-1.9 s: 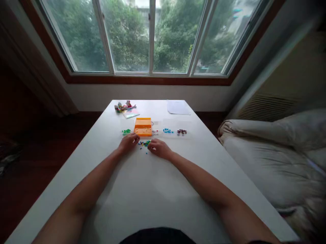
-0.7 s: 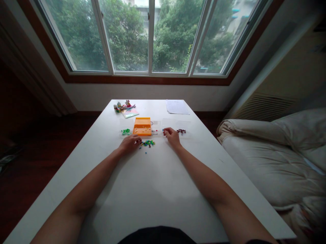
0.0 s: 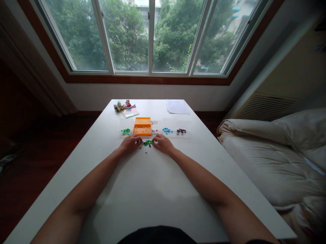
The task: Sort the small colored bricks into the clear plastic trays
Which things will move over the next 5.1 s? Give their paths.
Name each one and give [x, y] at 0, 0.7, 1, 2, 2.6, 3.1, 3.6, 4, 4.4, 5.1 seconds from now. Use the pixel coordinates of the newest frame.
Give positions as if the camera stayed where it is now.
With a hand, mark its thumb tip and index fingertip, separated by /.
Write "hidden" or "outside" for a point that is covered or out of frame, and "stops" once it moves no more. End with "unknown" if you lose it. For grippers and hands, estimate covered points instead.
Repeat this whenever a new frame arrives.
small green brick: hidden hidden hidden hidden [144, 148] [128, 131] hidden hidden hidden hidden
left hand: [141, 142]/[142, 143] [143, 142]/[144, 143] [146, 142]/[146, 143] [142, 153]/[143, 153] [143, 152]/[144, 152] [129, 132]/[128, 131] [128, 133]/[129, 131] [135, 138]/[136, 138] [139, 141]/[141, 141] [142, 144]/[145, 143]
right hand: [154, 145]/[153, 143] [155, 143]/[152, 142] [152, 144]/[150, 144] [153, 146]/[150, 145] [152, 148]/[150, 146] [152, 145]/[151, 144] [167, 131]/[167, 130] [181, 128]/[182, 126] [156, 140]/[154, 140] [153, 145]/[152, 145]

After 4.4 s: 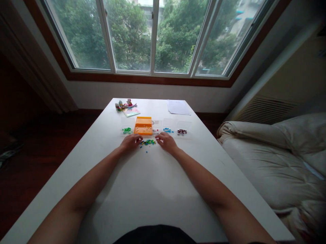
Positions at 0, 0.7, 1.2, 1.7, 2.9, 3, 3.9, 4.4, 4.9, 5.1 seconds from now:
left hand: [141, 141]/[142, 140] [143, 143]/[146, 142] [144, 144]/[147, 143] [145, 144]/[147, 144] [131, 130]/[131, 131] [127, 129]/[126, 130] [138, 137]/[138, 138] stops
right hand: [158, 140]/[156, 139] [154, 144]/[153, 144] [152, 145]/[153, 145] [153, 144]/[153, 143] [152, 147]/[152, 147] [152, 148]/[152, 148] [162, 135]/[162, 135] [168, 131]/[167, 131] [147, 153]/[146, 152] [148, 152]/[148, 153]

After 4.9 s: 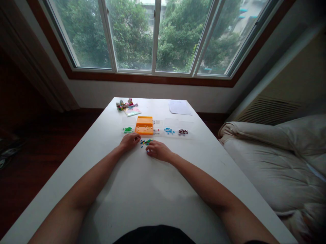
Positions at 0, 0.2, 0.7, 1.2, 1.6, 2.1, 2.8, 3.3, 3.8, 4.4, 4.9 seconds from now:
small blue brick: [147, 151] [148, 151] [166, 130] hidden hidden hidden hidden hidden hidden hidden hidden
left hand: [140, 139]/[140, 139] [140, 139]/[140, 139] [141, 139]/[141, 141] [147, 142]/[149, 143] [151, 146]/[151, 146] [150, 145]/[151, 146] [142, 133]/[142, 133] [144, 132]/[145, 133] [151, 143]/[152, 143] [151, 147]/[152, 148] [135, 129]/[135, 129]
right hand: [148, 153]/[147, 152] [149, 152]/[148, 153] [168, 130]/[168, 131] [161, 136]/[159, 135] [162, 136]/[160, 135] [162, 137]/[160, 136] [159, 144]/[158, 143] [158, 143]/[158, 143] [159, 140]/[158, 141] [160, 138]/[160, 139] [160, 141]/[158, 142]

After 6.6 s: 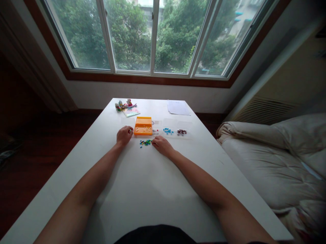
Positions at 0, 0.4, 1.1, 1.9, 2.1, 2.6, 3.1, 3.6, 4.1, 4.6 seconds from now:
left hand: [132, 131]/[133, 131] [133, 131]/[133, 131] [133, 132]/[134, 132] [133, 131]/[134, 132] [133, 132]/[134, 132] [134, 132]/[135, 132] [135, 133]/[136, 133] [140, 138]/[142, 138] [141, 141]/[142, 140] [141, 141]/[143, 141]
right hand: [153, 143]/[153, 145] [152, 144]/[152, 146] [151, 144]/[151, 146] [151, 144]/[151, 145] [151, 144]/[151, 146] [151, 131]/[151, 132] [150, 127]/[149, 128] [149, 139]/[148, 140] [152, 139]/[151, 140] [153, 141]/[150, 140]

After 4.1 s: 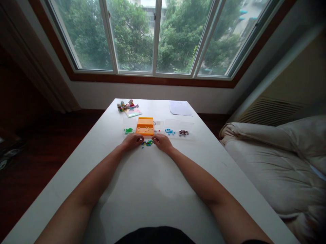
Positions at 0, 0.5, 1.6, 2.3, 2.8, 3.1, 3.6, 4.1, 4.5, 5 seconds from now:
left hand: [142, 141]/[143, 141] [143, 141]/[145, 141] [143, 142]/[145, 143] [144, 143]/[146, 142] [143, 143]/[145, 142] [144, 143]/[145, 143] [143, 140]/[144, 141] [128, 129]/[128, 129] [130, 130]/[130, 130] [141, 137]/[141, 138]

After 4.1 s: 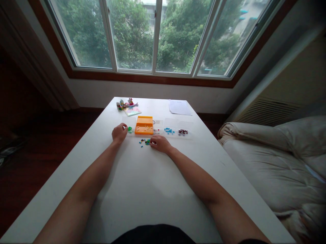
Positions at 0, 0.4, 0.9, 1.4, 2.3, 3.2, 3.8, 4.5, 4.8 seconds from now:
small dark red brick: hidden hidden hidden hidden hidden hidden [147, 139] [182, 126] hidden
left hand: [127, 128]/[127, 127] [129, 129]/[129, 128] [140, 136]/[140, 136] stops
right hand: [151, 144]/[152, 144] [151, 144]/[150, 144] [155, 137]/[155, 138] [168, 128]/[168, 129] [144, 146]/[141, 142] [146, 147]/[144, 147] [148, 143]/[147, 143] [182, 127]/[182, 126] [182, 126]/[181, 126]

